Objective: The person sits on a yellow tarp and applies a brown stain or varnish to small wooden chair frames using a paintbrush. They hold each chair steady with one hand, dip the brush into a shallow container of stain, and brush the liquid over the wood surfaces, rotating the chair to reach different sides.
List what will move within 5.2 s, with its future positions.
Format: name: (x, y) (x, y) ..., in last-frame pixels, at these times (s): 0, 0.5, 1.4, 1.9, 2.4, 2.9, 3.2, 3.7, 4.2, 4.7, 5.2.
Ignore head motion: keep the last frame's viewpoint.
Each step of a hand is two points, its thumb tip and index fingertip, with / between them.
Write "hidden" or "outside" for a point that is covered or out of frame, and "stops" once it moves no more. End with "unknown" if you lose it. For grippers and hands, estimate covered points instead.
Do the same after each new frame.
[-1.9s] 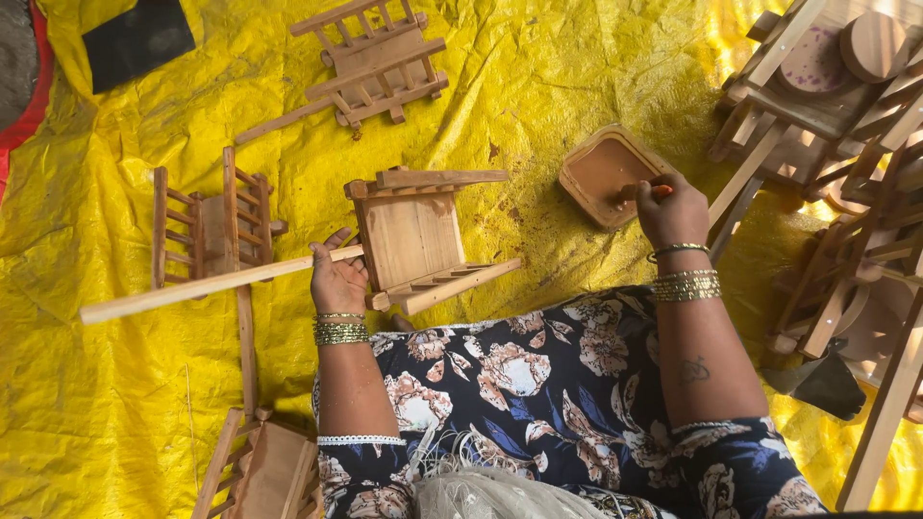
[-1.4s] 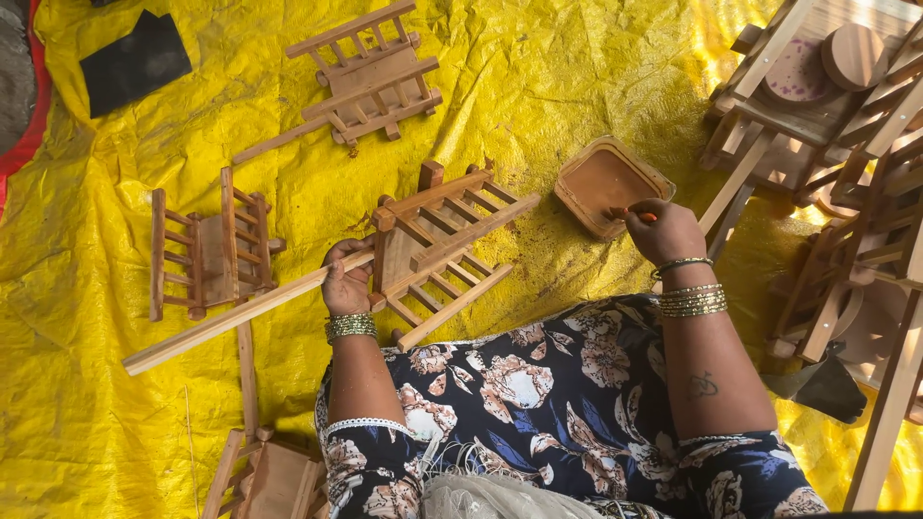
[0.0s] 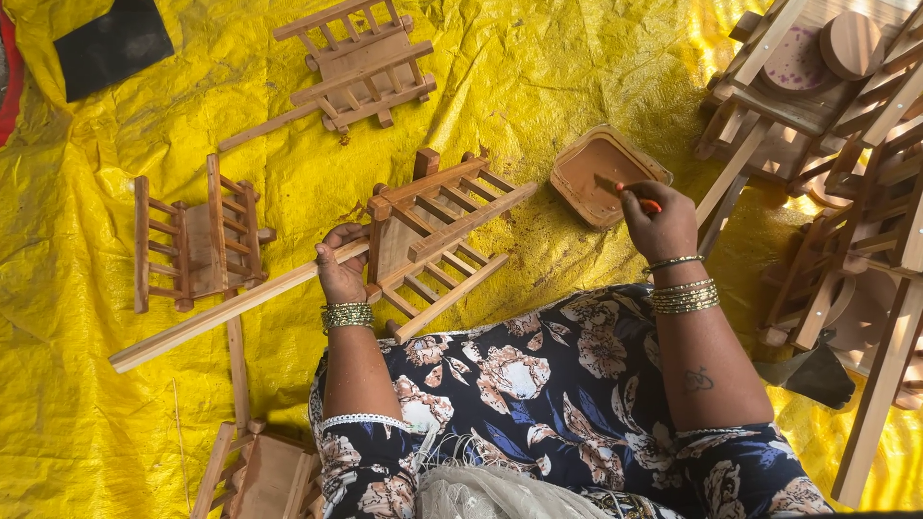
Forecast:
small wooden slatted frame with long pale pole: (414, 241) (412, 238) (412, 241) (403, 231) (400, 229) (397, 223) (409, 231) (413, 229) (415, 230) stops
paintbrush with orange handle: (627, 192) (624, 194) (543, 205) (457, 220) (507, 189) (488, 197) (423, 214) (425, 214) (417, 221) (408, 233) (406, 231)
left hand: (314, 243)/(354, 223) (315, 242)/(354, 224) (362, 221)/(368, 222) (344, 218)/(350, 216) (351, 220)/(353, 215) (345, 224)/(350, 217) (359, 222)/(366, 216) (367, 223)/(372, 217) (375, 222)/(377, 216) (378, 222)/(384, 215) (382, 221)/(389, 215)
right hand: (624, 193)/(626, 188) (619, 196)/(621, 187) (570, 190)/(556, 194) (480, 229)/(470, 222) (512, 194)/(507, 185) (491, 198)/(489, 185) (433, 230)/(427, 212) (434, 242)/(427, 219) (430, 247)/(422, 227) (425, 261)/(412, 241) (420, 261)/(412, 240)

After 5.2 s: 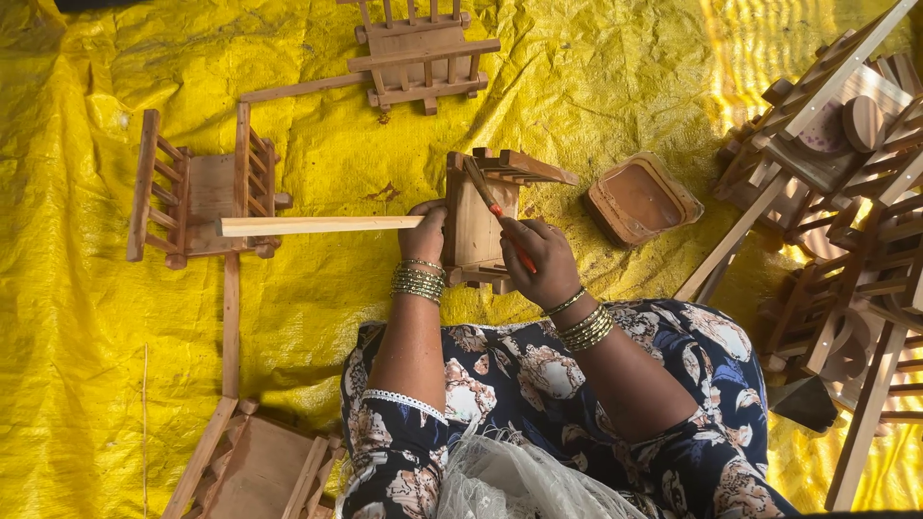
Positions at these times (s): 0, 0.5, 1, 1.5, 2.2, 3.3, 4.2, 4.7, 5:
paintbrush with orange handle: (498, 212) (510, 214) (529, 224) (539, 219) (544, 216) (538, 219) (516, 213) (531, 215) (545, 216)
right hand: (506, 245)/(503, 222) (516, 247)/(515, 222) (530, 258)/(533, 231) (537, 259)/(544, 233) (546, 253)/(548, 227) (535, 250)/(536, 222) (513, 244)/(513, 216) (527, 250)/(528, 219) (545, 251)/(547, 223)

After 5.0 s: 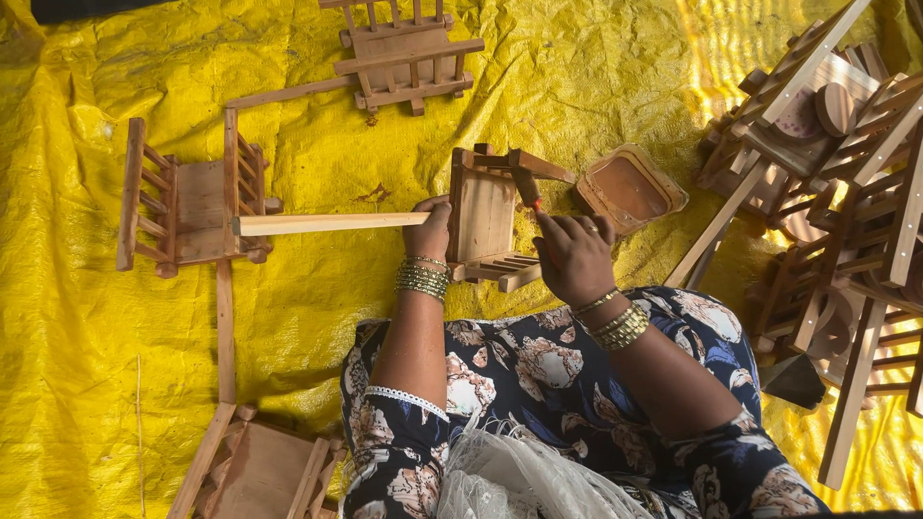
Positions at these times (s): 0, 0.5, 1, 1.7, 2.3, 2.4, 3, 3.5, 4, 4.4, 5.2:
small wooden slatted frame with long pale pole: (483, 215) (481, 214) (479, 218) (491, 224) (497, 221) (498, 221) (499, 225) (498, 226) (498, 224) (487, 223) (467, 223)
paintbrush with orange handle: (537, 206) (547, 208) (558, 206) (543, 216) (533, 218) (526, 207) (517, 225) (515, 235) (519, 232) (543, 246) (605, 201)
left hand: (447, 201)/(451, 196) (445, 202)/(447, 197) (440, 207)/(442, 202) (458, 211)/(461, 205) (465, 208)/(467, 203) (467, 208)/(469, 204) (468, 209)/(473, 204) (470, 207)/(474, 202) (465, 209)/(470, 205) (449, 207)/(452, 203) (418, 209)/(420, 202)
right hand: (538, 241)/(538, 213) (549, 242)/(550, 214) (559, 237)/(563, 209) (543, 259)/(541, 226) (537, 260)/(534, 229) (528, 246)/(522, 223) (526, 268)/(507, 240) (525, 282)/(507, 254) (527, 275)/(513, 251) (543, 279)/(537, 255) (596, 214)/(599, 204)

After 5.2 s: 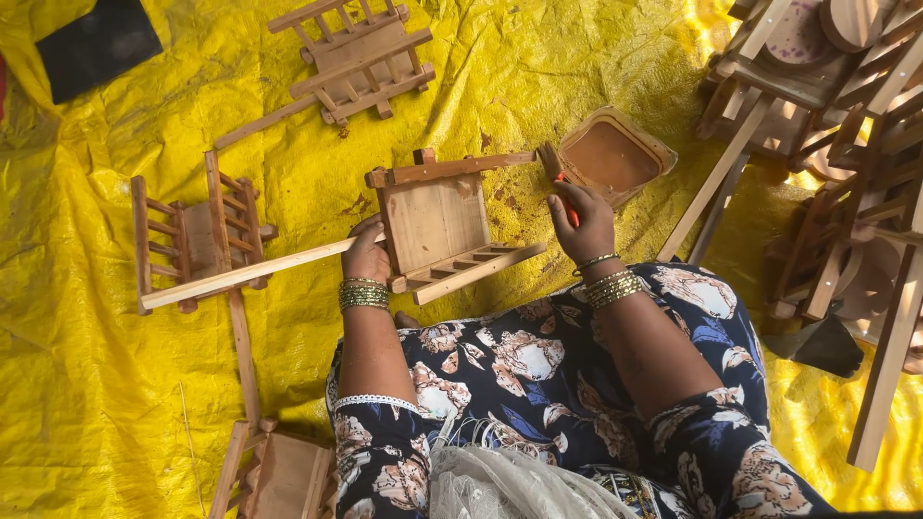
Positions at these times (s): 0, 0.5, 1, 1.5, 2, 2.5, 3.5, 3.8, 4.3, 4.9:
small wooden slatted frame with long pale pole: (433, 223) (432, 223) (431, 223) (429, 220) (434, 221) (433, 221) (458, 215) stops
paintbrush with orange handle: (560, 182) (530, 189) (513, 195) (494, 206) (482, 216) (483, 208) (501, 190) (504, 189) (509, 198) (518, 197)
left hand: (379, 219)/(382, 211) (375, 219)/(378, 209) (377, 220)/(379, 211) (376, 220)/(378, 211) (381, 218)/(384, 211) (381, 218)/(385, 213) (425, 211)/(425, 204) (425, 212)/(425, 205) (418, 213)/(419, 206) (417, 214)/(418, 206)
right hand: (551, 198)/(555, 184) (525, 218)/(527, 191) (517, 221)/(514, 195) (505, 236)/(498, 212) (497, 250)/(489, 222) (495, 245)/(488, 215) (503, 215)/(503, 197) (507, 218)/(507, 197) (513, 225)/(509, 204) (527, 227)/(521, 204)

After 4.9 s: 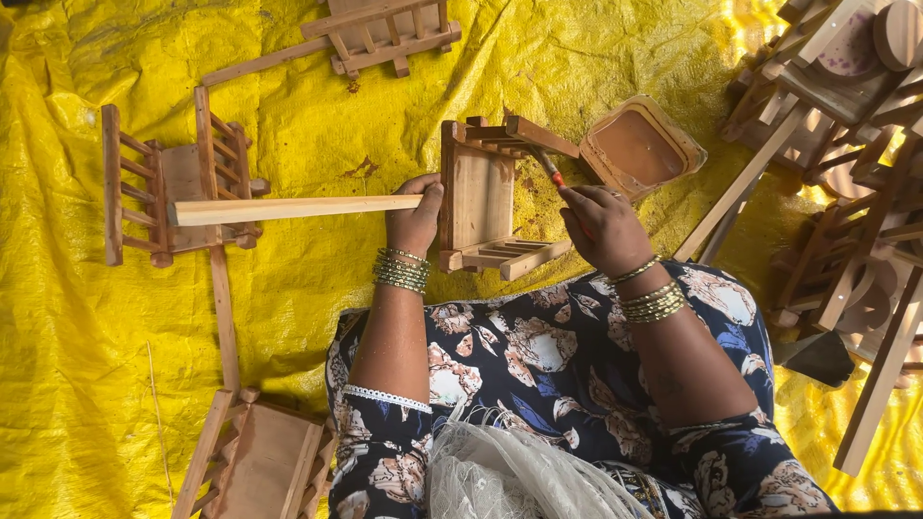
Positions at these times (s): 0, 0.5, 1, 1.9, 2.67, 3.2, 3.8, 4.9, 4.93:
small wooden slatted frame with long pale pole: (477, 196) (470, 197) (470, 202) (461, 199) (456, 197) (462, 199) (464, 197) (496, 255) (495, 254)
paintbrush with orange handle: (558, 180) (563, 188) (547, 179) (535, 182) (510, 199) (539, 193) (519, 195) outside outside
left hand: (439, 186)/(439, 178) (425, 180)/(427, 173) (413, 186)/(417, 175) (404, 187)/(413, 177) (400, 189)/(406, 179) (404, 188)/(408, 178) (405, 188)/(411, 177) (472, 238)/(478, 243) (468, 238)/(474, 239)
right hand: (564, 213)/(560, 188) (569, 224)/(568, 199) (576, 188)/(555, 177) (566, 185)/(541, 175) (546, 211)/(520, 203) (574, 209)/(548, 197) (558, 213)/(530, 201) outside outside

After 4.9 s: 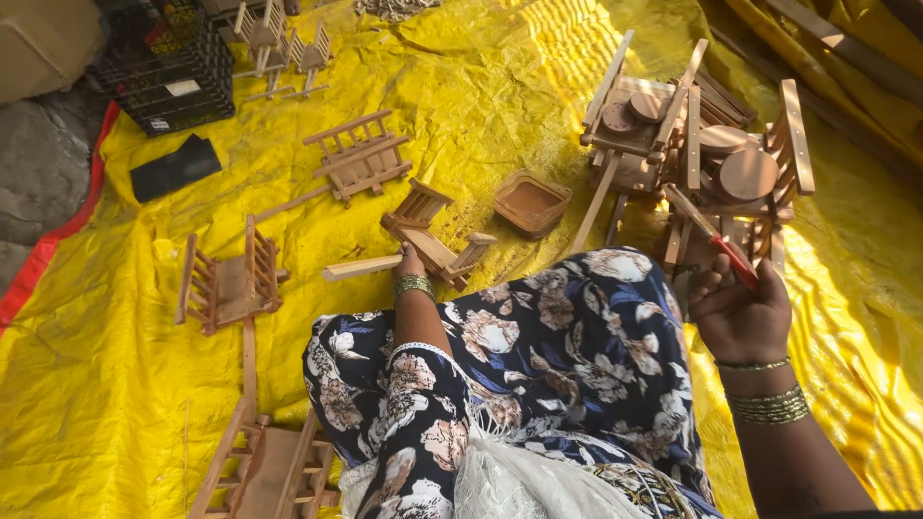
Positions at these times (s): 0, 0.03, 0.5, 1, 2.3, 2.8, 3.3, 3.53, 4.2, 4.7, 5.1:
small wooden slatted frame with long pale pole: (428, 245) (427, 244) (419, 227) (420, 206) (426, 203) (423, 201) (426, 202) (426, 201) (427, 200) (423, 206) (423, 207)
paintbrush with orange handle: (717, 239) (706, 236) (551, 210) (475, 170) (465, 164) (423, 160) (421, 161) (418, 157) (427, 144) (432, 182) (431, 176)
left hand: (406, 228)/(418, 244) (404, 228)/(415, 242) (392, 214)/(395, 219) (417, 203)/(410, 203) (437, 203)/(406, 197) (437, 207)/(411, 194) (439, 207)/(410, 197) (439, 206)/(410, 197) (440, 203)/(408, 194) (435, 212)/(426, 208) (437, 216)/(424, 211)
right hand: (767, 265)/(733, 250) (753, 258)/(721, 243) (574, 213)/(560, 207) (491, 179)/(486, 170) (471, 167)/(466, 162) (428, 170)/(429, 168) (426, 174)/(425, 171) (426, 169)/(425, 167) (435, 159)/(434, 153) (437, 193)/(436, 188) (438, 193)/(434, 180)

